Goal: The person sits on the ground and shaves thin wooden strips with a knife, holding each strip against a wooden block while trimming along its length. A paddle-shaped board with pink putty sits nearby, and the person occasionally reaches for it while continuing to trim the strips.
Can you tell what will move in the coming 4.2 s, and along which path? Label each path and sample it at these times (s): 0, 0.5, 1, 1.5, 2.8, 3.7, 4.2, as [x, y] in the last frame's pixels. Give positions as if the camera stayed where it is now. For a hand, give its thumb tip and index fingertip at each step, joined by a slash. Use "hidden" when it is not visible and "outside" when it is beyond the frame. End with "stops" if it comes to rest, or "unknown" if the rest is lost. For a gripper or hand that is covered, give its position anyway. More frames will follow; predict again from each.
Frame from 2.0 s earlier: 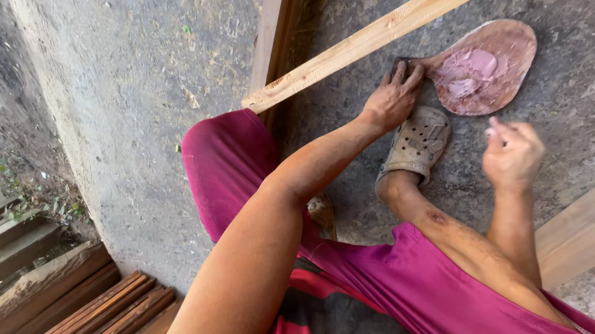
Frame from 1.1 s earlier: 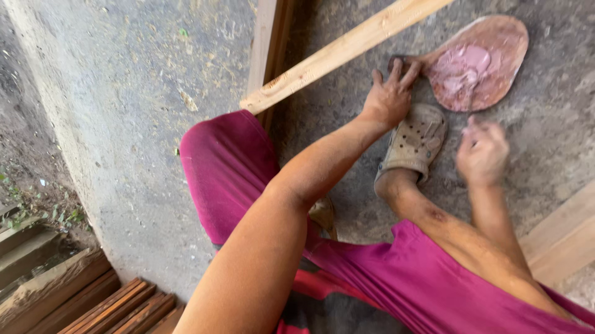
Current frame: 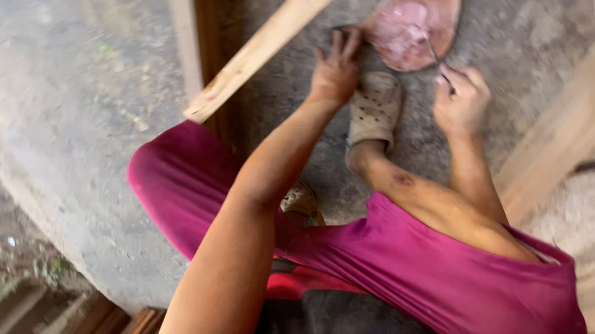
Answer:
metal putty knife with dark handle: [439, 65] [426, 59] [401, 72] [424, 63] [415, 71] [411, 70] [407, 71]
left hand: [353, 74]/[353, 58] [350, 74]/[348, 61] [352, 69]/[352, 56] [352, 68]/[349, 54] [346, 71]/[352, 42] [348, 69]/[352, 41] [349, 70]/[353, 49]
right hand: [446, 82]/[446, 70] [426, 84]/[426, 75] [415, 88]/[413, 80] [423, 84]/[419, 73] [418, 89]/[418, 81] stops

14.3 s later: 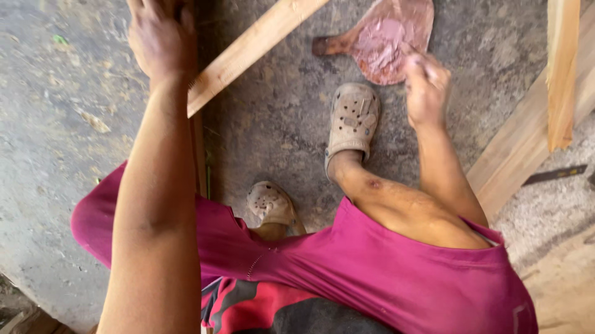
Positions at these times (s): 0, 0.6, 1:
metal putty knife with dark handle: [414, 58] [355, 22] [385, 22]
right hand: [412, 60]/[401, 68] [354, 36]/[349, 43] [384, 29]/[374, 38]

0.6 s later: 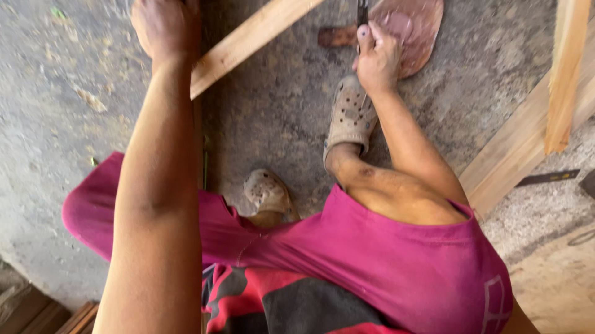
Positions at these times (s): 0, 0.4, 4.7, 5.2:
metal putty knife with dark handle: [363, 13] [393, 14] [362, 23] [340, 27]
right hand: [361, 28]/[355, 34] [391, 22]/[381, 31] [362, 37]/[360, 29] [343, 50]/[357, 19]

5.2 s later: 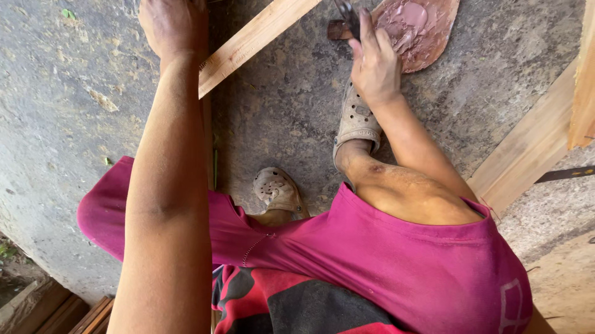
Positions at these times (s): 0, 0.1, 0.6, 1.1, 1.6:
metal putty knife with dark handle: [350, 17] [355, 39] [383, 32] [397, 9] [396, 7]
right hand: [353, 41]/[368, 8] [359, 61]/[369, 31] [400, 55]/[391, 52] [406, 31]/[397, 19] [411, 16]/[401, 16]

